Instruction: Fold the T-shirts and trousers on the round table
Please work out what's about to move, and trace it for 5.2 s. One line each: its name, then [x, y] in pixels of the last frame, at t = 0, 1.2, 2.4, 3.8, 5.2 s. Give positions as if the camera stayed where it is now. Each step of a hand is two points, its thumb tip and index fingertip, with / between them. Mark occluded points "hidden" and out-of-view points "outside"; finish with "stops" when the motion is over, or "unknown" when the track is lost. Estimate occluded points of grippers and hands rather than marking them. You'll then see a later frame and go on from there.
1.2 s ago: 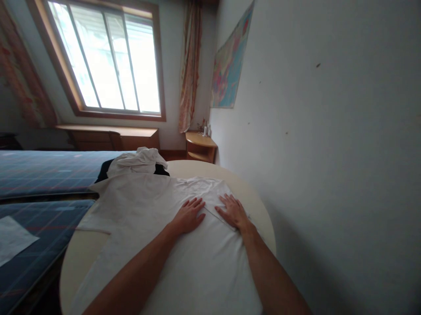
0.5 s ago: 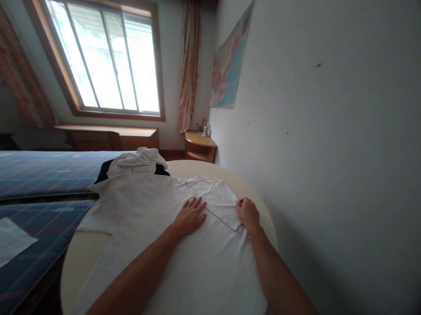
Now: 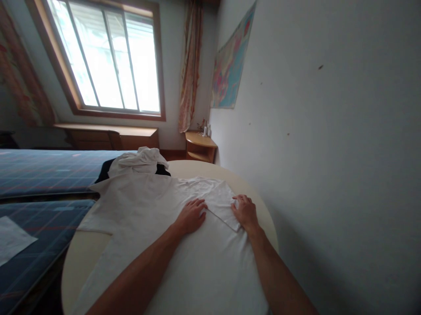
left hand: [204, 214]/[208, 209] [205, 214]/[210, 205] [207, 214]/[208, 204] [202, 206]/[206, 198] [202, 211]/[206, 200]
right hand: [233, 204]/[233, 198] [219, 216]/[218, 214] [240, 205]/[244, 205] [217, 213]/[218, 214] [201, 185]/[197, 182]

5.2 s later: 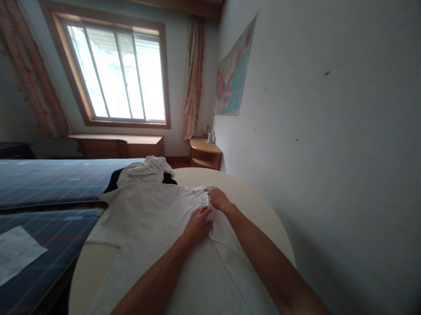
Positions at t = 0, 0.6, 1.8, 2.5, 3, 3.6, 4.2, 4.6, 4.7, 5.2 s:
white T-shirt: [187, 254] [185, 249] [190, 250] [191, 245] [198, 236] [202, 245] [205, 252] [205, 250] [204, 250] [198, 240]
left hand: [210, 222]/[213, 210] [211, 222]/[216, 215] [202, 216]/[208, 209] [190, 207]/[184, 197] [196, 198]/[192, 191] [222, 216]/[229, 212] [220, 209]/[223, 209] [220, 215]/[222, 214] [221, 218]/[223, 214] [222, 229]/[223, 215]
right hand: [209, 194]/[204, 191] [210, 194]/[213, 195] [208, 213]/[207, 205] [216, 210]/[217, 200] [222, 201]/[222, 193] [237, 214]/[237, 218] [252, 265]/[238, 239] [237, 250]/[232, 252] [234, 229]/[228, 226] [219, 198]/[217, 195]

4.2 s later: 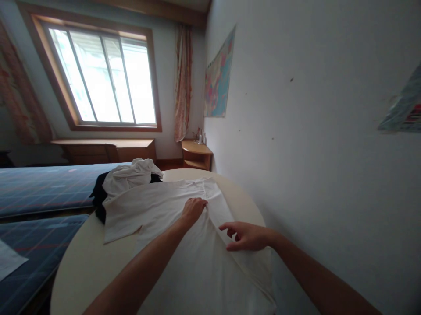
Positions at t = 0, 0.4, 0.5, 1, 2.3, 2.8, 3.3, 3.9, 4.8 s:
white T-shirt: [189, 245] [189, 244] [189, 244] [184, 236] [181, 233] [199, 233] [204, 234] [207, 236] [207, 236]
left hand: [205, 206]/[209, 205] [205, 211]/[207, 210] [206, 214]/[208, 210] [207, 224]/[208, 211] [208, 224]/[209, 210] [232, 229]/[229, 213] [180, 206]/[178, 198] [142, 205]/[144, 198] [173, 213]/[184, 201]
right hand: [228, 251]/[219, 231] [217, 240]/[214, 243] [216, 222]/[212, 220] [205, 195]/[204, 193] [198, 192]/[202, 189] [218, 195]/[220, 191] [221, 196]/[224, 191] [189, 211]/[193, 202] [183, 202]/[183, 201]

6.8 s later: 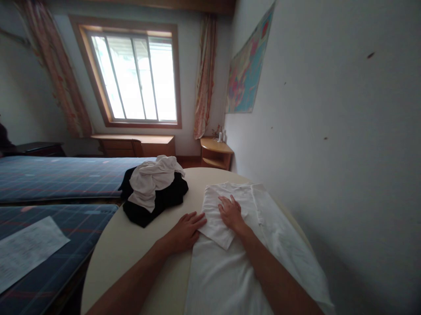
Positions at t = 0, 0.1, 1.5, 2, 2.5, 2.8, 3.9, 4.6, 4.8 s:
white T-shirt: [237, 249] [236, 248] [237, 243] [238, 242] [234, 241] [235, 245] [232, 240] [231, 240] [237, 239]
left hand: [196, 233]/[208, 221] [196, 233]/[209, 221] [195, 231]/[205, 219] [192, 224]/[201, 216] [191, 221]/[200, 215] [194, 220]/[199, 215] [193, 211]/[195, 208] [195, 221]/[195, 218] [206, 224]/[207, 219]
right hand: [220, 205]/[218, 197] [216, 201]/[214, 195] [201, 202]/[202, 195] [200, 198]/[202, 191] [204, 194]/[205, 190] [224, 202]/[232, 196] [217, 201]/[216, 194] [200, 201]/[199, 193] [210, 196]/[206, 191]

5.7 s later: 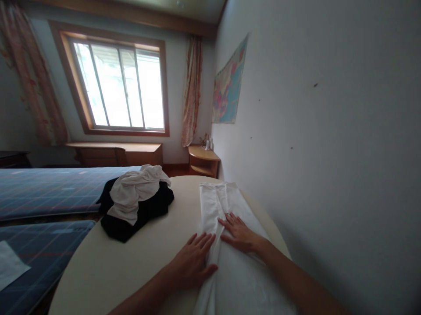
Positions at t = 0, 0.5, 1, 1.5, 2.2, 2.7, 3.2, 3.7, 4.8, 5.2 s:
white T-shirt: [234, 254] [212, 244] [208, 240] [208, 244] [210, 247] [210, 251] [211, 249] [214, 245] stops
left hand: [216, 269]/[218, 237] [194, 238]/[194, 220] [186, 241]/[190, 226] [186, 241]/[183, 234] [191, 258]/[194, 240] [191, 239]/[195, 235] [187, 247]/[196, 237] [187, 248]/[194, 240] [187, 246]/[194, 236] [199, 279]/[218, 256]

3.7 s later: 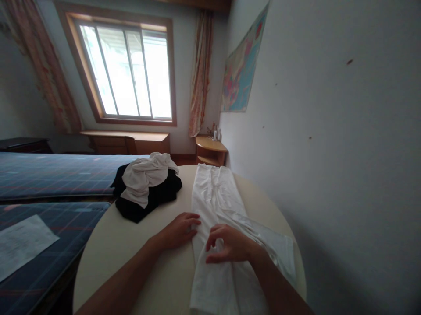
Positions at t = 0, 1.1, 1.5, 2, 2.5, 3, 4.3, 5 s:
white T-shirt: [221, 231] [221, 230] [223, 230] [219, 226] [217, 223] [213, 222] [212, 226] [212, 226]
left hand: [195, 232]/[201, 225] [195, 230]/[202, 222] [206, 260]/[225, 241] [196, 249]/[216, 232] [190, 242]/[206, 236] [200, 237]/[199, 238] [255, 301]/[255, 288] [255, 288]/[254, 284]
right hand: [207, 263]/[208, 252] [196, 261]/[198, 260] [242, 216]/[243, 210] [226, 216]/[227, 206] [231, 210]/[234, 206] [228, 227]/[223, 216] [238, 212]/[240, 215] [240, 211]/[242, 215]

